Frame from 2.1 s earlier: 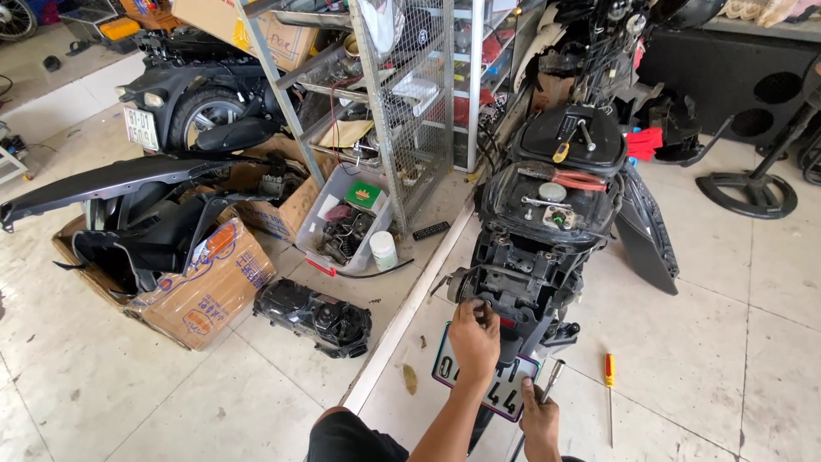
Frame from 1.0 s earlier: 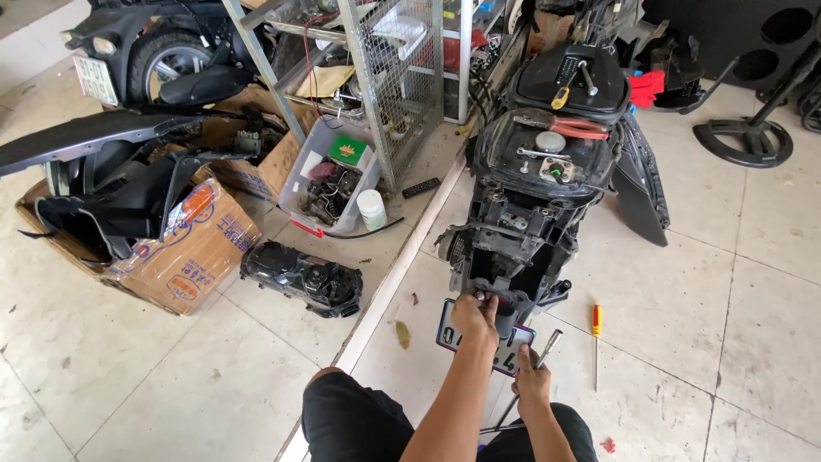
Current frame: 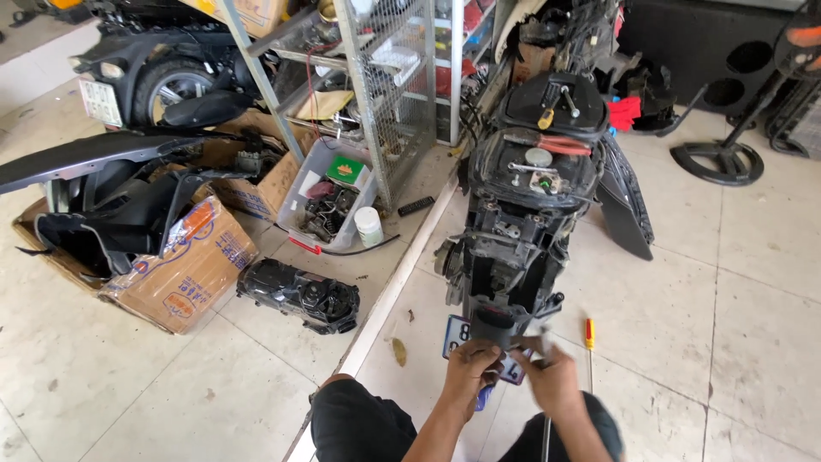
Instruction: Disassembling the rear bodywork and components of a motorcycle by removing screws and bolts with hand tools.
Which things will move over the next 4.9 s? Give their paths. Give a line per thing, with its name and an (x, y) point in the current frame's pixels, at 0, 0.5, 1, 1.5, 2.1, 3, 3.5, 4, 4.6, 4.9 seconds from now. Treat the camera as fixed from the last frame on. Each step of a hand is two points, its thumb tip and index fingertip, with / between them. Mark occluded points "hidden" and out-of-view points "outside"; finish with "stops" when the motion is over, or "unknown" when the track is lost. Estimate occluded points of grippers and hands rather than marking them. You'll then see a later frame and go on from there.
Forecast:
T-handle socket wrench: (548, 398) (588, 210) (554, 170) (537, 138) (519, 143) (531, 143) stops
red-handled pliers: (554, 145) (554, 145) (554, 145) (554, 145) (554, 145) (547, 142) (592, 108) (597, 329) (531, 324) (497, 314)
left hand: (501, 348)/(499, 349) (494, 333)/(497, 335) (453, 264)/(457, 267) (484, 222)/(486, 222) (478, 216)/(480, 216) (490, 272)/(490, 268) unknown
right hand: (515, 350)/(516, 341) (551, 202)/(554, 198) (517, 164)/(531, 147) (512, 129)/(485, 111) (518, 136)/(501, 117) (560, 133)/(550, 125) (597, 110)/(603, 86) (588, 350)/(584, 332) (532, 359)/(525, 341) (501, 334)/(489, 306)

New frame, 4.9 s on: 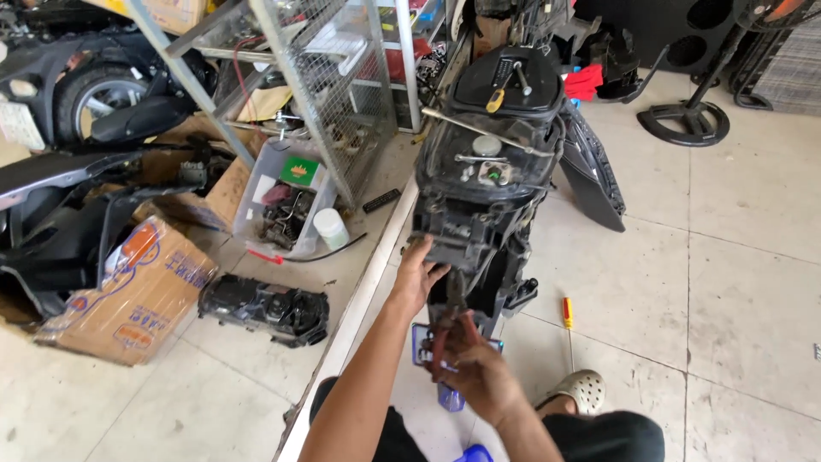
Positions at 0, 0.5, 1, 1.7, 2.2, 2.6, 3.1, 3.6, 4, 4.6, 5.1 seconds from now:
red-handled pliers: (454, 327) (472, 336) (566, 168) (495, 125) (509, 129) stops
left hand: (428, 237)/(430, 233) (412, 253)/(427, 241) (422, 257)/(437, 245) (429, 238)/(454, 232) (432, 249)/(441, 230) (428, 249)/(444, 241) (423, 250)/(445, 242) (412, 270)/(431, 262) (424, 257)/(430, 245) (434, 239)/(441, 231) (422, 280)/(427, 266)
right hand: (455, 355)/(444, 321) (477, 350)/(480, 324) (562, 172)/(567, 170) (498, 132)/(504, 129) (470, 157)/(476, 154) (493, 153)/(475, 158) (492, 151)/(484, 157) (483, 166)/(472, 159) (482, 159)/(469, 155) (465, 155)/(473, 153) (464, 156)/(463, 165)

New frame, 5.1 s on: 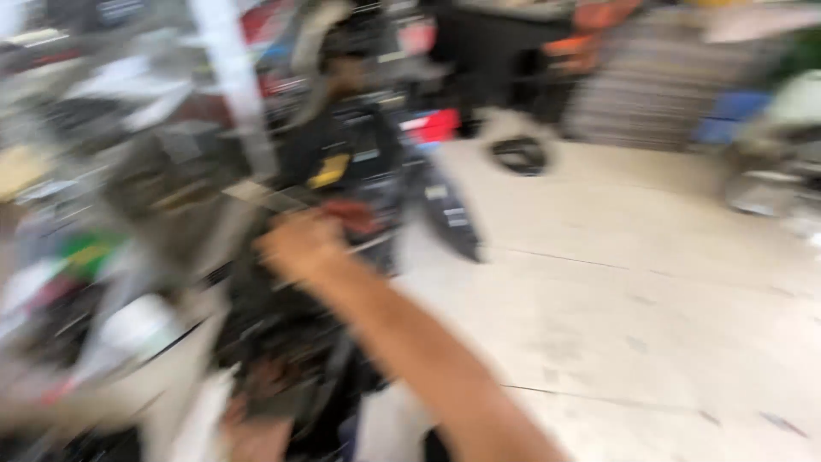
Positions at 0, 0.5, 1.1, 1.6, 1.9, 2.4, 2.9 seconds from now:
small silver combination wrench: hidden hidden (286, 243) (260, 277) (280, 310) (273, 312) (284, 307)
right hand: (278, 259)/(281, 265) (281, 251)/(280, 257) (275, 256)/(281, 244) (239, 284)/(254, 280) (270, 309)/(290, 312) (275, 310)/(274, 298) (295, 297)/(297, 285)

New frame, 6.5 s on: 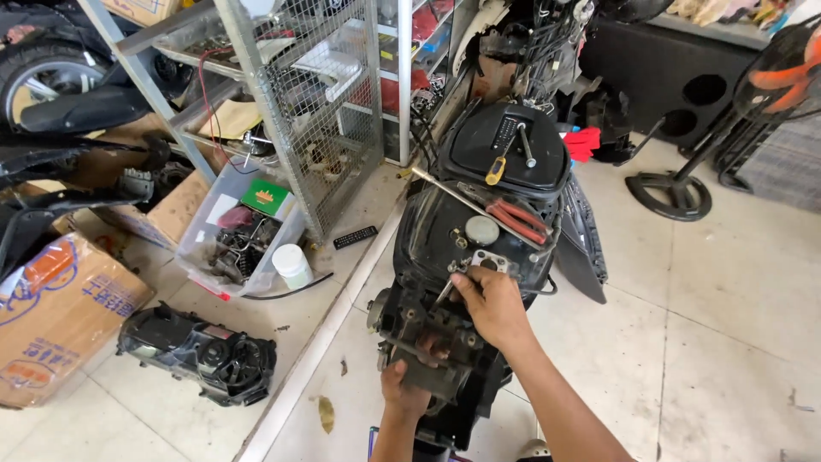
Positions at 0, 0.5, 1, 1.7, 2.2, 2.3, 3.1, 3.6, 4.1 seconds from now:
left hand: (403, 360)/(424, 330) (431, 366)/(435, 344) unknown
right hand: (453, 275)/(460, 300) (448, 285)/(458, 290) (434, 291)/(434, 288) (453, 273)/(448, 266) (452, 269)/(449, 282) (451, 270)/(451, 286) (446, 277)/(465, 270) stops

